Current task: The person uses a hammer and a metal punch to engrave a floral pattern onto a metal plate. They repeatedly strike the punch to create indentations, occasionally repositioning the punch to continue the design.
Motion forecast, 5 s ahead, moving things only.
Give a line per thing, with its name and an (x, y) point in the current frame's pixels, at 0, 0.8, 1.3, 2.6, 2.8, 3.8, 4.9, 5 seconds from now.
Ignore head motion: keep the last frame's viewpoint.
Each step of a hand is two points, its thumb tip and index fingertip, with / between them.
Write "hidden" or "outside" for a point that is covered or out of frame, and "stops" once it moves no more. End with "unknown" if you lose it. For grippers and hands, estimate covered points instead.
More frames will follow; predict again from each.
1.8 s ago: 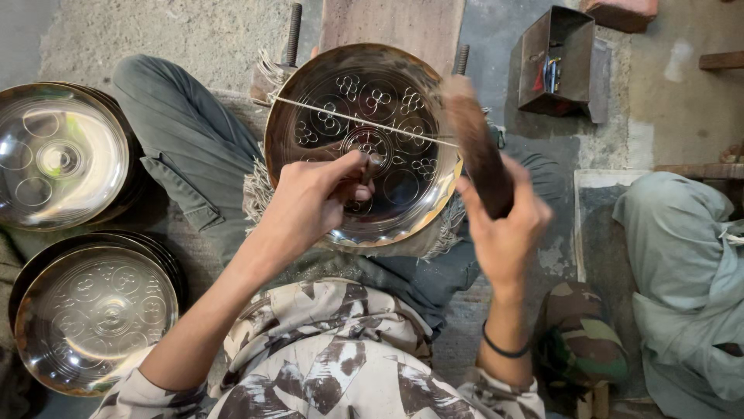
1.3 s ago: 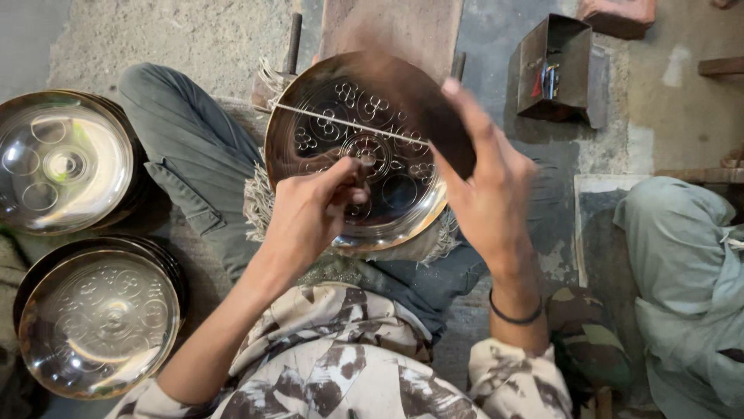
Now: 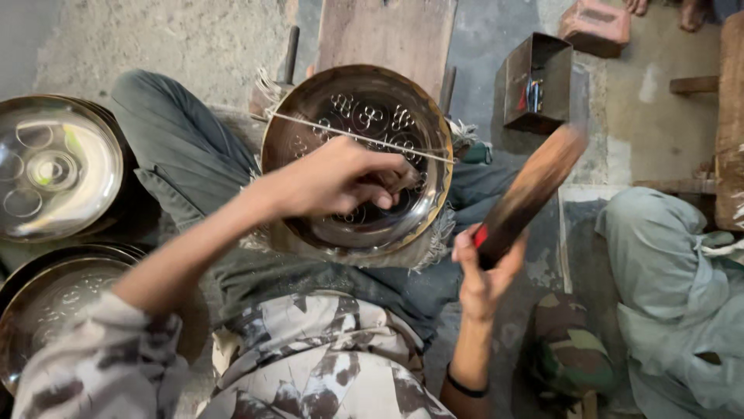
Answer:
wooden striking stick: (529, 196) (482, 248) (430, 226) (428, 176) (541, 142) (370, 122) (451, 164) (422, 194)
small metal punch: (403, 180) (406, 223) (400, 215) (393, 183) (395, 180) (339, 164) (265, 98) (272, 101)
left hand: (382, 199)/(404, 178) (375, 217)/(406, 219) (381, 213)/(416, 211) (350, 201)/(393, 174) (354, 199)/(387, 176) (334, 195)/(347, 165) (250, 116)/(269, 94) (263, 129)/(280, 97)
right hand: (464, 240)/(500, 218) (445, 255)/(492, 244) (425, 260)/(453, 227) (443, 218)/(457, 172) (464, 192)/(500, 153) (401, 149)/(375, 86) (428, 216)/(448, 215) (414, 237)/(432, 234)

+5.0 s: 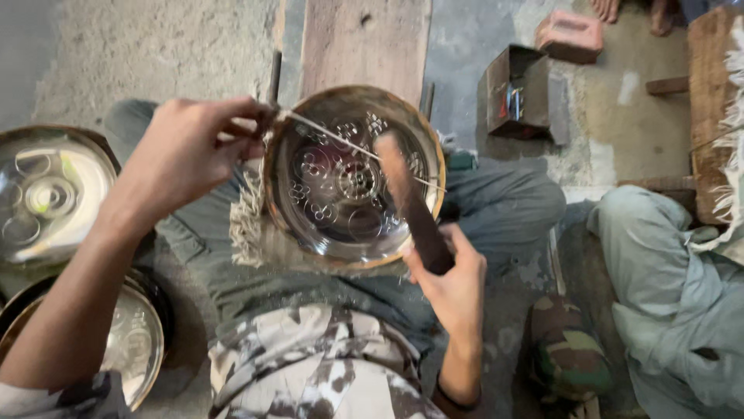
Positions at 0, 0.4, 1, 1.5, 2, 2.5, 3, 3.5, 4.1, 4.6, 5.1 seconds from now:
wooden striking stick: (414, 204) (462, 136) (447, 152) (502, 170) (495, 162) (483, 145) (462, 123) (437, 103) (426, 158) (477, 166) (418, 179)
small metal punch: (263, 121) (268, 118) (262, 124) (352, 158) (384, 175) (392, 177) (389, 178) (383, 175) (368, 167) (389, 185) (390, 191)
left hand: (255, 148)/(270, 117) (258, 136)/(276, 111) (248, 139)/(264, 121) (343, 179)/(355, 153) (362, 196)/(380, 174) (353, 199)/(391, 170) (345, 203)/(384, 174) (346, 204)/(380, 171) (363, 195)/(374, 173) (364, 197)/(388, 182) (362, 198)/(389, 186)
right hand: (408, 246)/(426, 242) (430, 193)/(454, 186) (425, 205)/(459, 177) (458, 215)/(497, 189) (463, 216)/(500, 180) (460, 195)/(514, 150) (449, 168)/(482, 121) (427, 158)/(463, 106) (432, 209)/(457, 155) (439, 216)/(490, 176) (422, 219)/(445, 179)

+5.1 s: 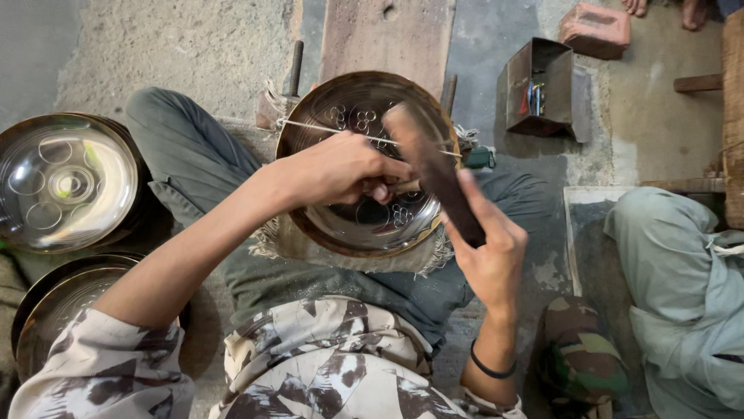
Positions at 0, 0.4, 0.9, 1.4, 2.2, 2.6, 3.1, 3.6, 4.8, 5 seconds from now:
wooden striking stick: (434, 175) (421, 158) (414, 157) (406, 136) (351, 75) (367, 157) (376, 107) (374, 89) (429, 145) (517, 112)
small metal punch: (405, 186) (397, 173) (377, 163) (358, 156) (341, 159) (333, 176) (336, 160) (347, 159) (398, 172) (399, 175)
left hand: (376, 192)/(404, 181) (362, 190)/(393, 167) (356, 185)/(382, 164) (347, 183)/(365, 150) (331, 191)/(342, 159) (337, 184)/(342, 162) (345, 179)/(340, 149) (343, 181)/(348, 157) (363, 194)/(394, 165) (354, 200)/(395, 170)
right hand: (435, 215)/(462, 175) (441, 207)/(447, 155) (436, 199)/(435, 145) (442, 170)/(422, 114) (414, 164)/(373, 120) (414, 184)/(386, 129) (403, 163)/(418, 81) (416, 129)/(411, 47) (447, 189)/(462, 136) (473, 177)/(551, 119)

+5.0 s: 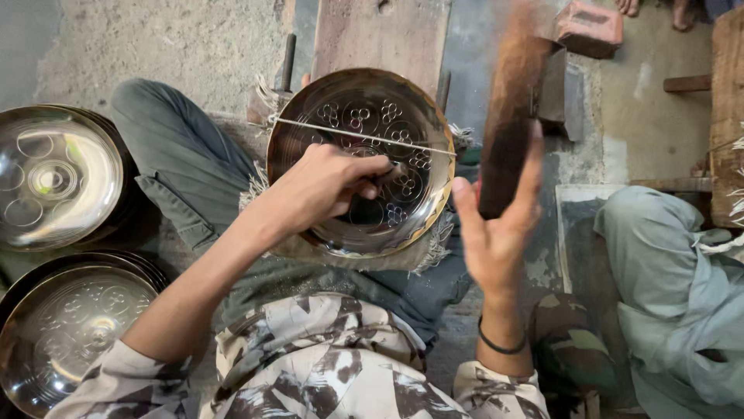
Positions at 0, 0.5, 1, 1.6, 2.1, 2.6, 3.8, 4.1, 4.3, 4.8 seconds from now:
wooden striking stick: (511, 111) (414, 160) (497, 187) (472, 195) (466, 204) (471, 205) (472, 210) (472, 204) (470, 207) (515, 189)
small metal punch: (393, 172) (386, 171) (259, 177) (272, 212) (198, 181) (236, 206) (148, 167) (267, 170) (280, 163) (368, 172)
left hand: (347, 197)/(389, 167) (341, 203)/(381, 168) (277, 187)/(272, 168) (360, 234)/(302, 199) (282, 181)/(198, 164) (313, 244)/(224, 166) (194, 179)/(190, 147) (234, 281)/(279, 182) (331, 197)/(285, 180) (369, 201)/(375, 184)
right hand: (467, 175)/(545, 118) (429, 213)/(444, 159) (457, 228)/(497, 206) (457, 231)/(485, 202) (453, 230)/(477, 199) (459, 231)/(481, 200) (462, 228)/(480, 198) (458, 223)/(481, 195) (463, 227)/(481, 192) (473, 226)/(506, 210)

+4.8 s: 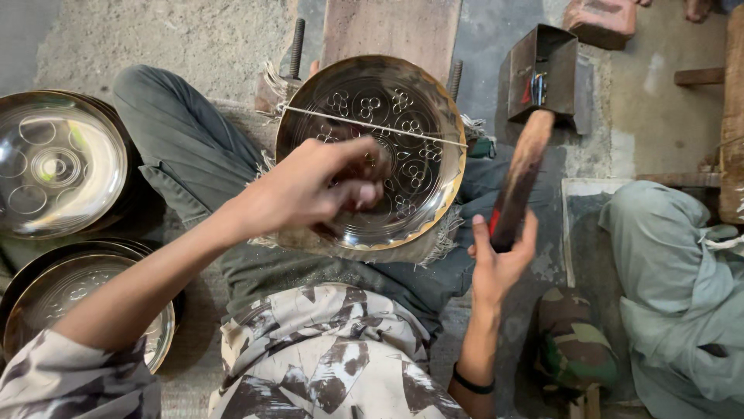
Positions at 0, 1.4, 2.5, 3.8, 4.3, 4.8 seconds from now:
wooden striking stick: (520, 182) (409, 176) (369, 127) (375, 149) (371, 151) (403, 137)
small metal punch: (373, 163) (387, 192) (326, 172) (361, 174) (355, 175) (368, 179)
left hand: (374, 193)/(380, 175) (351, 210)/(378, 191) (343, 196)/(326, 191) (346, 199)/(364, 171) (348, 198)/(359, 169) (355, 200)/(373, 178)
right hand: (477, 219)/(510, 203) (418, 228)/(434, 168) (432, 175)/(381, 98) (420, 189)/(394, 128) (418, 187)/(382, 128) (429, 186)/(438, 115)

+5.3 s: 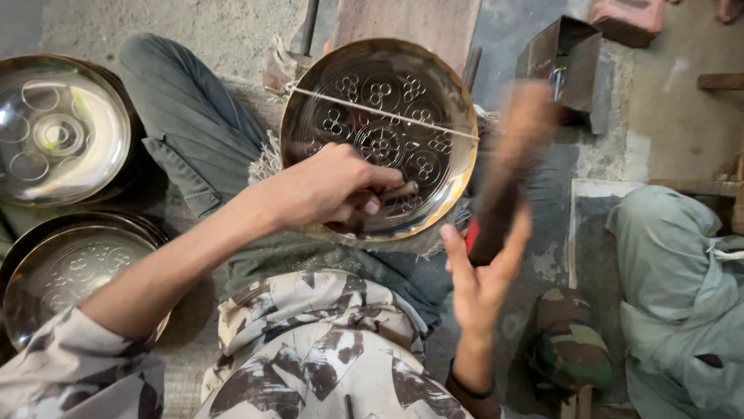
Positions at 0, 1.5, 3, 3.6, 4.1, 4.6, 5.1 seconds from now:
wooden striking stick: (508, 172) (393, 95) (456, 179) (481, 193) (486, 207) (515, 141) (476, 138)
small metal punch: (400, 190) (336, 171) (406, 189) (409, 204) (408, 209) (389, 177) (358, 165)
left hand: (361, 209)/(394, 189) (348, 189)/(334, 165) (369, 201)/(401, 189) (367, 209)/(400, 204) (359, 211)/(392, 205) (347, 196)/(389, 174) (344, 191)/(359, 154)
right hand: (453, 228)/(521, 188) (443, 137)/(450, 87) (450, 227)/(497, 170) (447, 236)/(499, 196) (453, 239)/(508, 209) (474, 200)/(540, 163) (444, 204)/(493, 152)

